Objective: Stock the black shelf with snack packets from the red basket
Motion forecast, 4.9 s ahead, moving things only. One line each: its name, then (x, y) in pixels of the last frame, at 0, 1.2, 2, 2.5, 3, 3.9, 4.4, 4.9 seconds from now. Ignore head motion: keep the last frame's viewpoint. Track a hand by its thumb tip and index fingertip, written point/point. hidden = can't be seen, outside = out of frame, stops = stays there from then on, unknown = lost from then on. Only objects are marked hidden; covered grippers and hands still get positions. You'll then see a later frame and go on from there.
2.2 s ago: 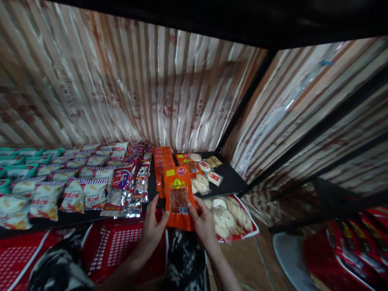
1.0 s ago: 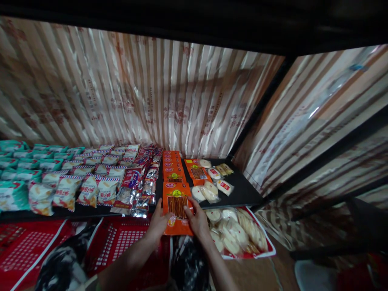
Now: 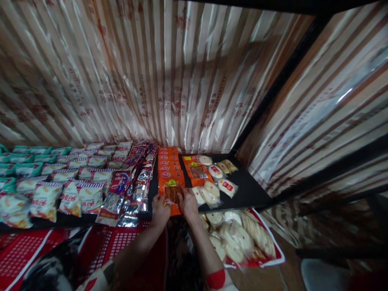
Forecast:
left hand: (166, 203)/(166, 195) (176, 188)/(175, 180) (176, 190)/(175, 180) (176, 190)/(176, 180) (176, 182)/(175, 176) (175, 183)/(174, 173) stops
right hand: (181, 193)/(180, 187) (183, 194)/(180, 188) (182, 174)/(183, 171) (183, 169)/(182, 168) (188, 166)/(183, 165) (183, 166)/(180, 164) (180, 165)/(178, 164) (179, 166)/(176, 164)

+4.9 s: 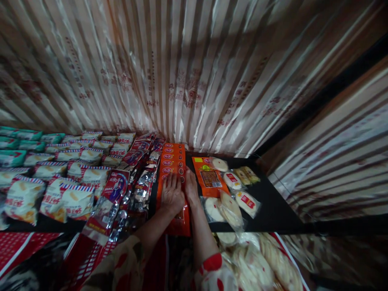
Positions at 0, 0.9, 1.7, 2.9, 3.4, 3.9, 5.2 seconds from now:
left hand: (180, 190)/(179, 177) (178, 189)/(178, 178) (178, 189)/(177, 177) (177, 190)/(179, 179) (178, 195)/(180, 184) (179, 206)/(180, 193) (174, 217)/(172, 200)

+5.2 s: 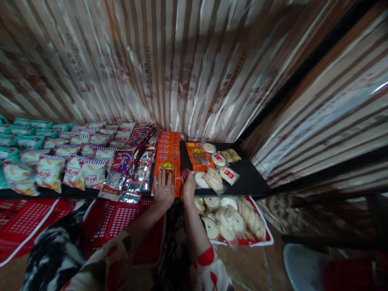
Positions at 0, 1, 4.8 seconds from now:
left hand: (172, 185)/(170, 174) (170, 195)/(172, 183) unknown

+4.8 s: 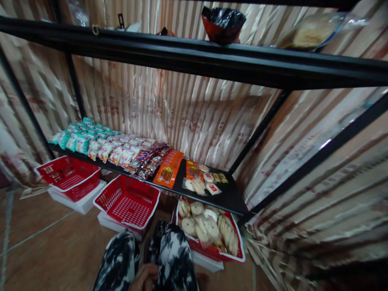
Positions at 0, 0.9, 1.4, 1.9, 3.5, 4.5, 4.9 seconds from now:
orange snack packet: (193, 171) (193, 171) (193, 171) (193, 171) (196, 172) (187, 161) (180, 179)

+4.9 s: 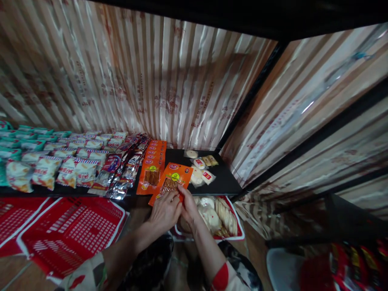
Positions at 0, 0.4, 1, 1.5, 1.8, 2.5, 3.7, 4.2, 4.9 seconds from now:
orange snack packet: (171, 186) (164, 189) (156, 189) (154, 184) (153, 182) (153, 184) stops
left hand: (178, 203)/(182, 199) (156, 194)/(157, 187) (145, 193)/(148, 188) (147, 187)/(146, 182) (148, 192)/(150, 184) (158, 175)/(156, 167) (156, 175)/(155, 167) (156, 174)/(155, 167) (155, 170)/(150, 163)
right hand: (178, 185)/(176, 186) (168, 185)/(168, 184) (163, 187)/(165, 182) (163, 181)/(162, 176) (163, 180)/(162, 176) (161, 179)/(161, 175) (161, 173)/(160, 169) stops

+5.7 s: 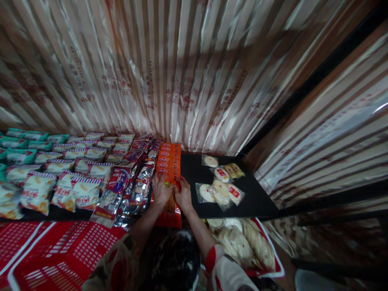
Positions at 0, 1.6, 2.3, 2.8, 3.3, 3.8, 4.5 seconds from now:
left hand: (170, 183)/(165, 174) (175, 178)/(167, 169) (171, 171)/(163, 164) (171, 171)/(163, 164) (169, 170)/(164, 165) (171, 175)/(168, 169) (175, 188)/(172, 177)

